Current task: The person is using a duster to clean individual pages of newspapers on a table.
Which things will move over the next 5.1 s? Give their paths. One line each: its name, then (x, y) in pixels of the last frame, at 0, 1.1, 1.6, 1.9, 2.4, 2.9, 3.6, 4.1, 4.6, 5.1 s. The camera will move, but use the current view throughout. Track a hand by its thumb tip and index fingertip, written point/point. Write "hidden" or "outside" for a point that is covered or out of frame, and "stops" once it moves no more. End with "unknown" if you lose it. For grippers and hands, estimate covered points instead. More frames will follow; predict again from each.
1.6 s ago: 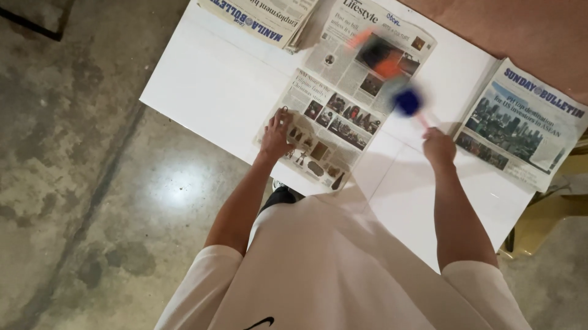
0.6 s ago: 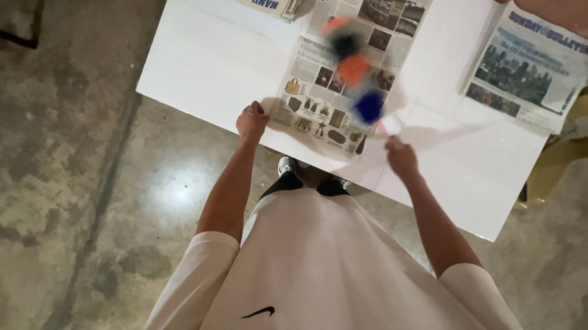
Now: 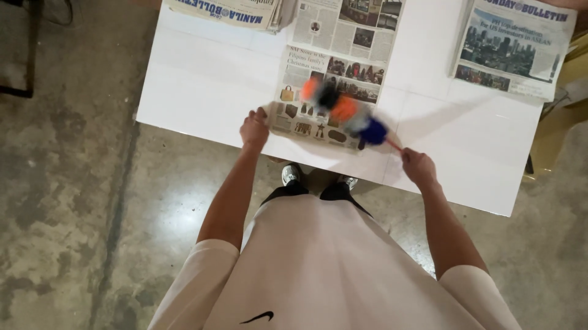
multicolored feather duster: (356, 120) (400, 8) (458, 11) (461, 45) (493, 47) (502, 70) stops
newspaper with typhoon assistance headline: (336, 57) (339, 61) (330, 65) (324, 60) (318, 61) (340, 34) (337, 81) (352, 74) (386, 64) (350, 69)
left hand: (267, 127)/(265, 117) (316, 133)/(310, 107) (327, 121)/(315, 102) (358, 121)/(359, 92) (348, 110)/(363, 91) (365, 66)/(372, 48) (296, 35)/(286, 34) (299, 21)/(291, 26) (314, 29)/(310, 23) (292, 55)/(292, 51)
right hand: (402, 155)/(402, 157) (406, 80)/(401, 76) (430, 94)/(429, 89) (416, 127)/(415, 125) (409, 129)/(413, 126) (414, 117)/(427, 100) (386, 96)/(398, 82) (426, 61)/(427, 51) (460, 44)/(488, 8) (395, 104)/(407, 83)

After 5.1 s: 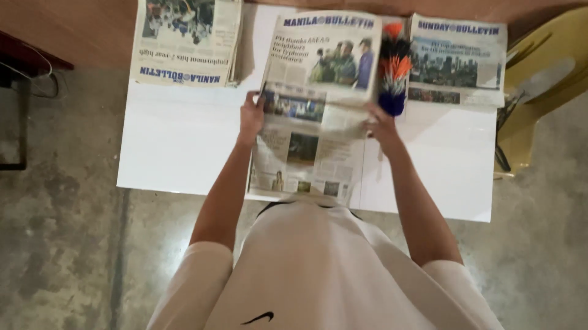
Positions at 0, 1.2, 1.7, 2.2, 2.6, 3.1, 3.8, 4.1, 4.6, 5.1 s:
newspaper with typhoon assistance headline: (314, 103) (318, 87) (316, 110) (326, 85) (392, 84) (462, 97) (434, 77) (446, 69) (453, 69) (453, 69)
left hand: (262, 100)/(262, 97) (265, 95)/(261, 92) (278, 129)/(274, 120) (271, 109)/(269, 96) (335, 100)/(329, 83) (410, 104)/(401, 86) (409, 92)/(391, 72) (411, 88)/(418, 74) (280, 61)/(280, 54) (189, 80)/(177, 70)
right hand: (361, 125)/(367, 106) (383, 116)/(381, 114) (353, 143)/(368, 138) (358, 126)/(368, 122) (438, 130)/(447, 118) (513, 143)/(524, 137) (490, 105)/(518, 91) (479, 100)/(498, 89) (379, 44)/(386, 30) (254, 55)/(259, 41)

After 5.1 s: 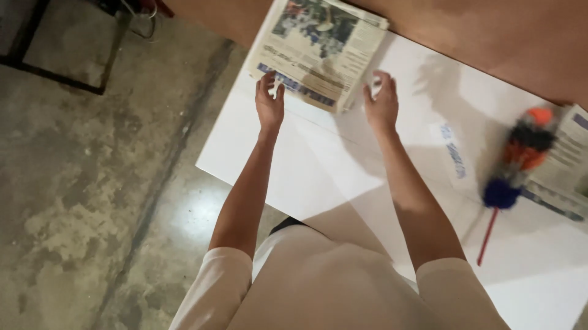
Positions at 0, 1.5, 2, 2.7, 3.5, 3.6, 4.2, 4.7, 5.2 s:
newspaper with employment headline: (317, 50) (410, 158) (402, 177) (368, 165) (372, 157) (368, 158) (352, 163) stops
white paper label with handwritten November: (454, 154) (454, 154) (454, 154) (454, 154) (465, 128) (462, 129) (351, 115) (345, 113) (322, 111)
left hand: (282, 85)/(275, 71) (421, 164)/(422, 161) (402, 137)/(400, 130) (383, 180)/(380, 173) (382, 169)/(377, 162) (359, 149)/(356, 139) (302, 95)/(297, 107) (301, 92)/(292, 102) (303, 88)/(296, 96)
right hand: (362, 85)/(374, 74) (461, 176)/(470, 161) (423, 210)/(429, 186) (424, 167)/(422, 159) (444, 155)/(465, 149) (448, 140)/(464, 137) (351, 137)/(367, 117) (346, 137)/(354, 120) (332, 121)/(330, 95)

